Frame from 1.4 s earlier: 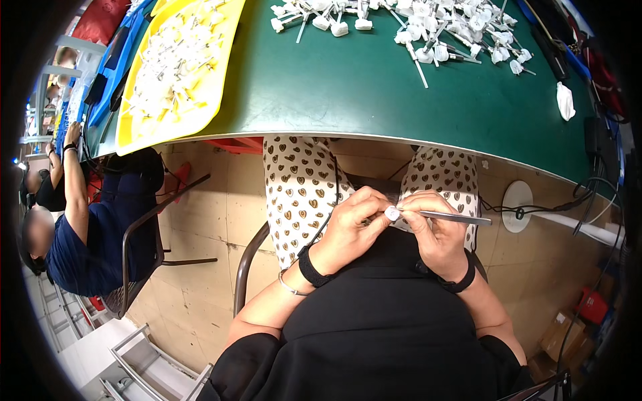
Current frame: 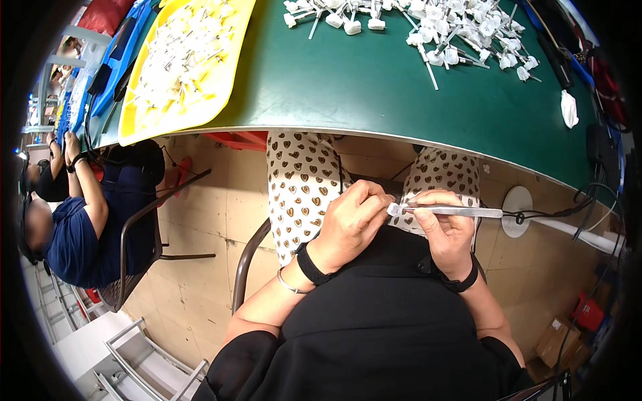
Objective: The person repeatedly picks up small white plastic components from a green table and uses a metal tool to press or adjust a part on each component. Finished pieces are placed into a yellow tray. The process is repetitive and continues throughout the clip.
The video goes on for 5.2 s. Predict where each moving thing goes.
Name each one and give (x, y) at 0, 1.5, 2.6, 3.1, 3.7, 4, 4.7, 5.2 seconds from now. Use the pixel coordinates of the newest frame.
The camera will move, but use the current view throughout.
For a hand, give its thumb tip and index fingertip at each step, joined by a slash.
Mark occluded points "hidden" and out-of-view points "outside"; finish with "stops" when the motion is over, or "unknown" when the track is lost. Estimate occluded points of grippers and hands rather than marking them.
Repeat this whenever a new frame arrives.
white plastic component with stem: (420, 48) (420, 48) (390, 138) (394, 211) (391, 208) (392, 202) (394, 205) (395, 207)
left hand: (380, 206)/(387, 201) (335, 47)/(335, 14) (404, 139)/(406, 119) (395, 222)/(400, 181) (390, 214)/(390, 204) stops
right hand: (415, 211)/(418, 200) (417, 217)/(422, 210) (425, 215)/(429, 207) (424, 209)/(423, 197) (415, 204)/(412, 192) (414, 202)/(412, 194) (409, 206)/(409, 197) (409, 206)/(410, 199)

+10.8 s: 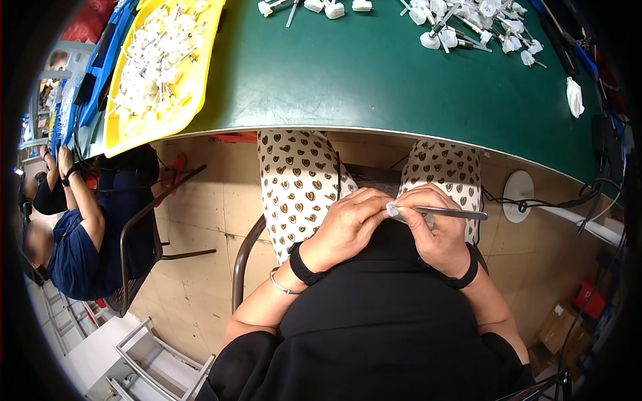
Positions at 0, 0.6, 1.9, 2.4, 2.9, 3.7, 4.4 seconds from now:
metal tweezers: (443, 212) (447, 208) (451, 203) (449, 207) (446, 209) (456, 206) (458, 207)
left hand: (388, 214)/(393, 205) (387, 211)/(392, 202) (387, 210)/(393, 200) (387, 211)/(392, 201) (385, 210)/(391, 200) (379, 206)/(388, 188) (267, 16)/outside
right hand: (399, 208)/(402, 204) (403, 205)/(405, 199) (408, 201)/(408, 196) (407, 202)/(408, 198) (403, 206)/(405, 200) (417, 204)/(419, 195) (418, 205)/(423, 198)

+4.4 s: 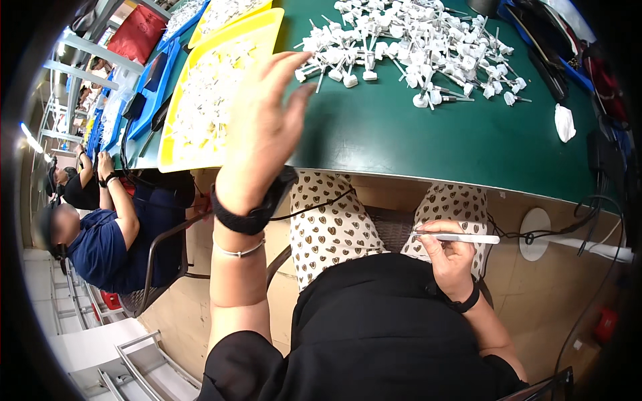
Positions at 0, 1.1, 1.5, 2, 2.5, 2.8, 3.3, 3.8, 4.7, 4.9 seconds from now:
white plastic component with stem: (349, 78) (394, 224) (398, 231) (401, 233) stops
left hand: (305, 84)/(306, 53) (397, 241)/(401, 219) (399, 233)/(402, 227) (399, 235)/(400, 228) (398, 237)/(400, 229) (398, 237)/(401, 229) stops
right hand: (422, 237)/(426, 230) (434, 234)/(434, 218) (415, 238)/(418, 224) (411, 234)/(411, 225) stops

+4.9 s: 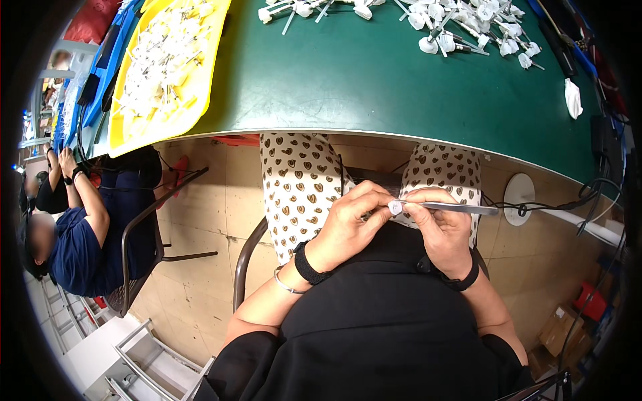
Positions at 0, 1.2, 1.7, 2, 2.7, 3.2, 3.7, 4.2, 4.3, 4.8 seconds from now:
metal tweezers: (450, 207) (452, 204) (452, 207) (450, 210) (452, 212) (450, 208) (448, 211) (438, 223) (439, 223) (450, 214)
right hand: (409, 206)/(407, 199) (409, 204)/(408, 199) (411, 205)/(410, 201) (408, 207)/(408, 204) (406, 208)/(410, 199) (405, 206)/(407, 201) (402, 208)/(405, 204) (397, 211)/(399, 208) (397, 211)/(400, 207) (404, 212)/(407, 206)

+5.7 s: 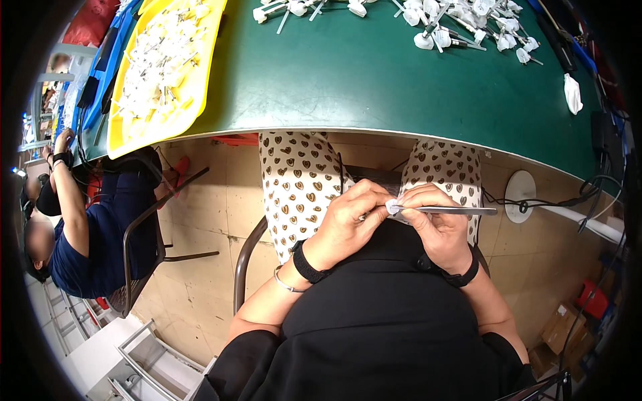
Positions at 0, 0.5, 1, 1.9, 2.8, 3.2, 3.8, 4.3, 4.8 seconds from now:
metal tweezers: (448, 210) (449, 202) (447, 202) (445, 206) (444, 212) (446, 214) (444, 215) (436, 222) (447, 220)

